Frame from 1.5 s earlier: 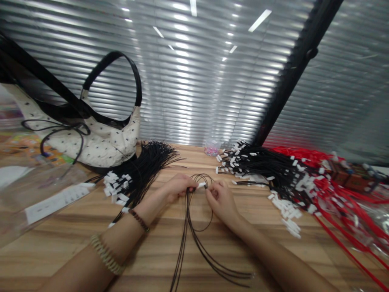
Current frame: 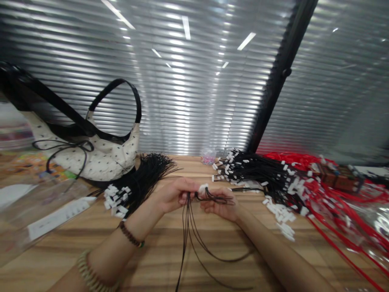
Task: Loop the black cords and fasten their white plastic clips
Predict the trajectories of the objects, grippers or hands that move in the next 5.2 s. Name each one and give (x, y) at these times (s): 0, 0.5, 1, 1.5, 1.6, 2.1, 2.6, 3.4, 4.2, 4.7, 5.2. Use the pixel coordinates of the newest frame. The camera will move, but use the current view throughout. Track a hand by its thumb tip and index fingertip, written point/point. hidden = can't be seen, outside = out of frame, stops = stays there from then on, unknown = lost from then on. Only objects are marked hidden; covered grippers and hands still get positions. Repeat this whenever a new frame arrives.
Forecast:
bunch of black cords with white clip: (194, 195) (192, 199) (193, 201) (191, 196) (191, 195) (190, 199) (195, 205) (193, 200) (193, 200) (194, 202) (187, 186)
left hand: (200, 189)/(200, 190) (197, 197)/(194, 202) (196, 197)/(195, 202) (196, 189)/(194, 193) (196, 189)/(195, 192) (196, 195)/(191, 199) (202, 200)/(197, 206) (199, 195)/(196, 200) (199, 196)/(195, 200) (200, 197)/(195, 202) (194, 179)/(191, 182)
right hand: (214, 190)/(202, 197) (216, 181)/(215, 180) (193, 211)/(191, 220) (194, 213)/(192, 215) (194, 213)/(193, 215) (207, 225)/(199, 224) (240, 217)/(231, 216) (203, 208)/(205, 221) (203, 211)/(210, 221) (203, 210)/(209, 220) (198, 209)/(201, 218)

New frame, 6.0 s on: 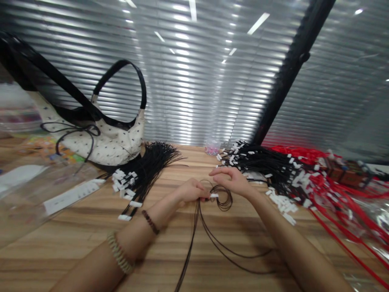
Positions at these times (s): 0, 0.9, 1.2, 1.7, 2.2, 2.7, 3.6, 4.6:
bunch of black cords with white clip: (205, 200) (201, 189) stops
left hand: (213, 195)/(210, 200) (206, 185)/(203, 189) stops
right hand: (215, 178)/(211, 177) (199, 196)/(198, 202) (200, 198)/(199, 204) (212, 199)/(205, 193) (255, 162)/(247, 164) (208, 193)/(208, 203) (209, 192)/(207, 200) (209, 191)/(210, 196)

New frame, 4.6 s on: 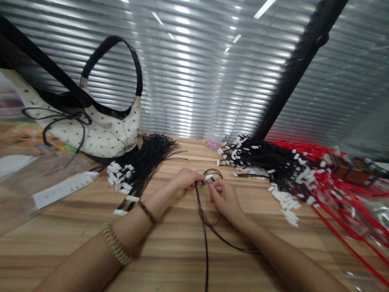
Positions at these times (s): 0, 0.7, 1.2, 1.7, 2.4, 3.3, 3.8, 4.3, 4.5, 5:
bunch of black cords with white clip: (201, 183) (201, 184) (201, 184) (201, 185) (196, 177) (208, 197) (200, 183) stops
left hand: (208, 178)/(204, 183) (207, 179)/(204, 183) (208, 178)/(204, 183) (208, 181)/(204, 186) (202, 171)/(199, 173) (218, 195)/(215, 199) (206, 180)/(203, 184) stops
right hand: (210, 186)/(211, 191) (210, 186)/(212, 190) (210, 186)/(211, 191) (209, 187)/(208, 192) (206, 187)/(208, 190) (226, 163)/(212, 175) (203, 191)/(202, 200) (199, 191)/(199, 202) (201, 189)/(199, 199) (200, 192)/(196, 196)

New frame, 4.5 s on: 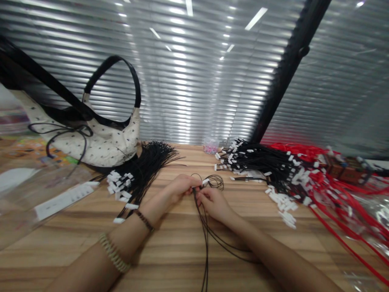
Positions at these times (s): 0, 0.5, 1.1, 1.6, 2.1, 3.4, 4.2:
right hand: (199, 194)/(198, 204) (198, 197)/(195, 202) (198, 197)/(196, 203) (219, 215)/(211, 226) (238, 196)/(235, 203) (208, 198)/(212, 208) (206, 199)/(206, 207)

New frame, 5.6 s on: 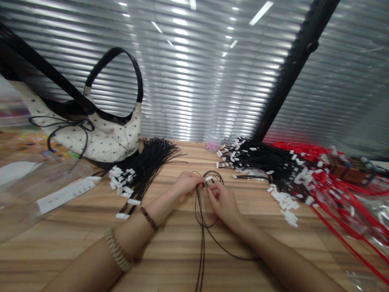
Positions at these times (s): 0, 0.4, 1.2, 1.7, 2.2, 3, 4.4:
bunch of black cords with white clip: (202, 186) (203, 186) (204, 186) (204, 186) (204, 187) (204, 189) (196, 166)
left hand: (207, 181)/(205, 186) (208, 180)/(207, 186) (209, 179)/(205, 186) (209, 179)/(205, 185) (209, 180)/(205, 185) (210, 181)/(205, 188) (201, 159)/(200, 159)

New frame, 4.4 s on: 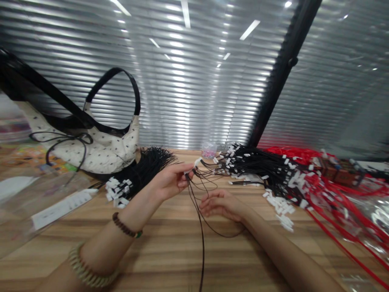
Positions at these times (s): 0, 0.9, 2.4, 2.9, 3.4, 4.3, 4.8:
bunch of black cords with white clip: (191, 174) (199, 201) (199, 195) (199, 195) (200, 196) (197, 189) (195, 186)
left hand: (195, 167)/(194, 167) (205, 195)/(204, 199) (206, 190)/(202, 194) (205, 189)/(202, 192) (206, 189)/(204, 193) (201, 182)/(199, 187) (200, 178)/(197, 182)
right hand: (208, 203)/(203, 203) (196, 212)/(199, 221) (215, 195)/(217, 200) (209, 200)/(209, 206) (210, 198)/(209, 204) (211, 196)/(209, 193) (211, 200)/(209, 194)

